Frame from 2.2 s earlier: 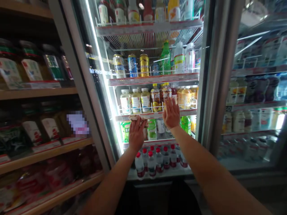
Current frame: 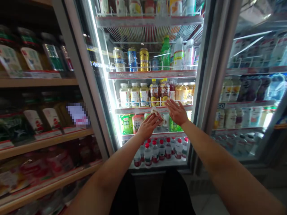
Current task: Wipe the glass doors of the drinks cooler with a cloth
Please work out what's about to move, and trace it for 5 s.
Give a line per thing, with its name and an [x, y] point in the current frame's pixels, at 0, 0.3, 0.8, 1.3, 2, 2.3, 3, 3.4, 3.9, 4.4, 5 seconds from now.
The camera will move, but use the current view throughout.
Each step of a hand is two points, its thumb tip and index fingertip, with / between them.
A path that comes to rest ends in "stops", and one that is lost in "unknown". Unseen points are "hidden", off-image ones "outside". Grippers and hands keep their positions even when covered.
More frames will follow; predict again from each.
beige and brown patterned cloth: [156, 117] [159, 114] [161, 114] [160, 111] [140, 114] [125, 106] [111, 103] [122, 101] [138, 101] [145, 103] [149, 95]
left hand: [153, 125]/[162, 120] [157, 121]/[165, 115] [158, 121]/[167, 116] [158, 117]/[166, 112] [136, 122]/[145, 115] [125, 114]/[132, 107] [116, 109]/[117, 99] [127, 108]/[128, 99] [137, 108]/[144, 100] [144, 110]/[151, 104] [148, 104]/[155, 97]
right hand: [171, 111]/[164, 103] [169, 113]/[167, 104] [173, 105]/[171, 96] [174, 106]/[175, 96] [174, 90]/[175, 80] [174, 94]/[175, 84] stops

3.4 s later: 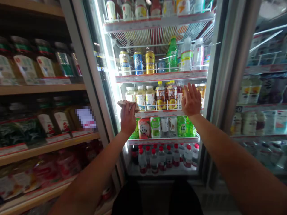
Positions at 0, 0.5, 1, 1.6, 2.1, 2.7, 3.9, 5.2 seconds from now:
beige and brown patterned cloth: [128, 106] [145, 105] [151, 107] [155, 99] [160, 98] [162, 101] [165, 102] [168, 109]
left hand: [132, 113]/[134, 103] [143, 113]/[150, 104] [150, 114]/[157, 108] [154, 108]/[162, 101] [159, 108]/[167, 101] [161, 110]/[169, 103] [163, 111]/[171, 105] [134, 110]/[133, 99]
right hand: [184, 98]/[184, 86] [184, 99]/[184, 86] [184, 99]/[184, 86] [185, 99]/[184, 86] [185, 98]/[184, 86] [185, 99]/[184, 86] [185, 99]/[184, 86] [169, 115]/[164, 110]

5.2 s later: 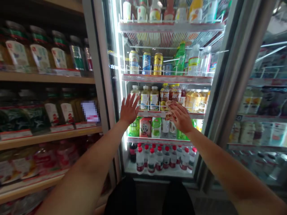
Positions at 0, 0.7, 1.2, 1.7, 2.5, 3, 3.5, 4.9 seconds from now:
beige and brown patterned cloth: [172, 110] [184, 104] [186, 97] [184, 96] [171, 99] [165, 99] [161, 100] [156, 105]
right hand: [172, 116]/[168, 111] [184, 108]/[181, 99] [185, 103]/[185, 93] [182, 102]/[182, 91] [171, 106]/[167, 96] [165, 106]/[160, 97] [162, 107]/[157, 99] [157, 109]/[150, 102]

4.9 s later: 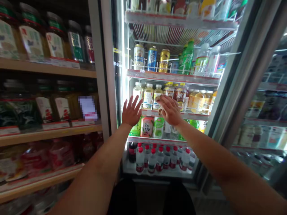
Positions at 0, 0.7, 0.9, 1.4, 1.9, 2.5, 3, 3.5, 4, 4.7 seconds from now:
beige and brown patterned cloth: [163, 104] [168, 103] [175, 97] [182, 102] [190, 110] [213, 89] [198, 74] [176, 83] [163, 84] [149, 81]
right hand: [163, 109]/[157, 101] [168, 109]/[162, 100] [173, 105]/[168, 95] [182, 108]/[178, 99] [189, 113]/[186, 103] [208, 95]/[212, 82] [194, 82]/[195, 67] [175, 88]/[171, 76] [164, 91]/[157, 80] [149, 90]/[140, 78]

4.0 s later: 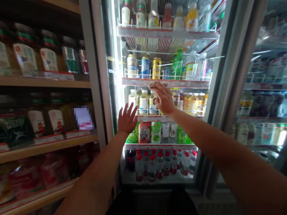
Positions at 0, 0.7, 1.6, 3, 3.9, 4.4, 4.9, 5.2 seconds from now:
beige and brown patterned cloth: [157, 91] [143, 88] [158, 81] [203, 75] [170, 61] [153, 58] [134, 70] [129, 77]
right hand: [158, 97]/[150, 87] [144, 97]/[134, 86] [159, 89]/[151, 79] [198, 81]/[200, 67] [165, 72]/[163, 56] [152, 66]/[147, 51] [131, 78]/[125, 67] [132, 87]/[121, 78]

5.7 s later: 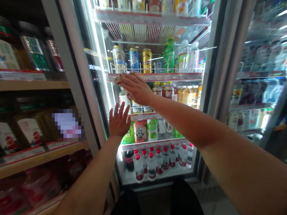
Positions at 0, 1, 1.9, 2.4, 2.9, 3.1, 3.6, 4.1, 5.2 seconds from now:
beige and brown patterned cloth: [126, 81] [137, 79] [160, 62] [166, 68] [167, 68] [167, 63] [169, 69] [167, 70] [161, 90]
right hand: [131, 91]/[116, 83] [142, 91]/[128, 83] [162, 74]/[154, 60] [167, 79]/[159, 64] [167, 80]/[160, 65] [167, 75]/[160, 60] [168, 81]/[163, 66] [166, 81]/[160, 67] [163, 99]/[154, 90]

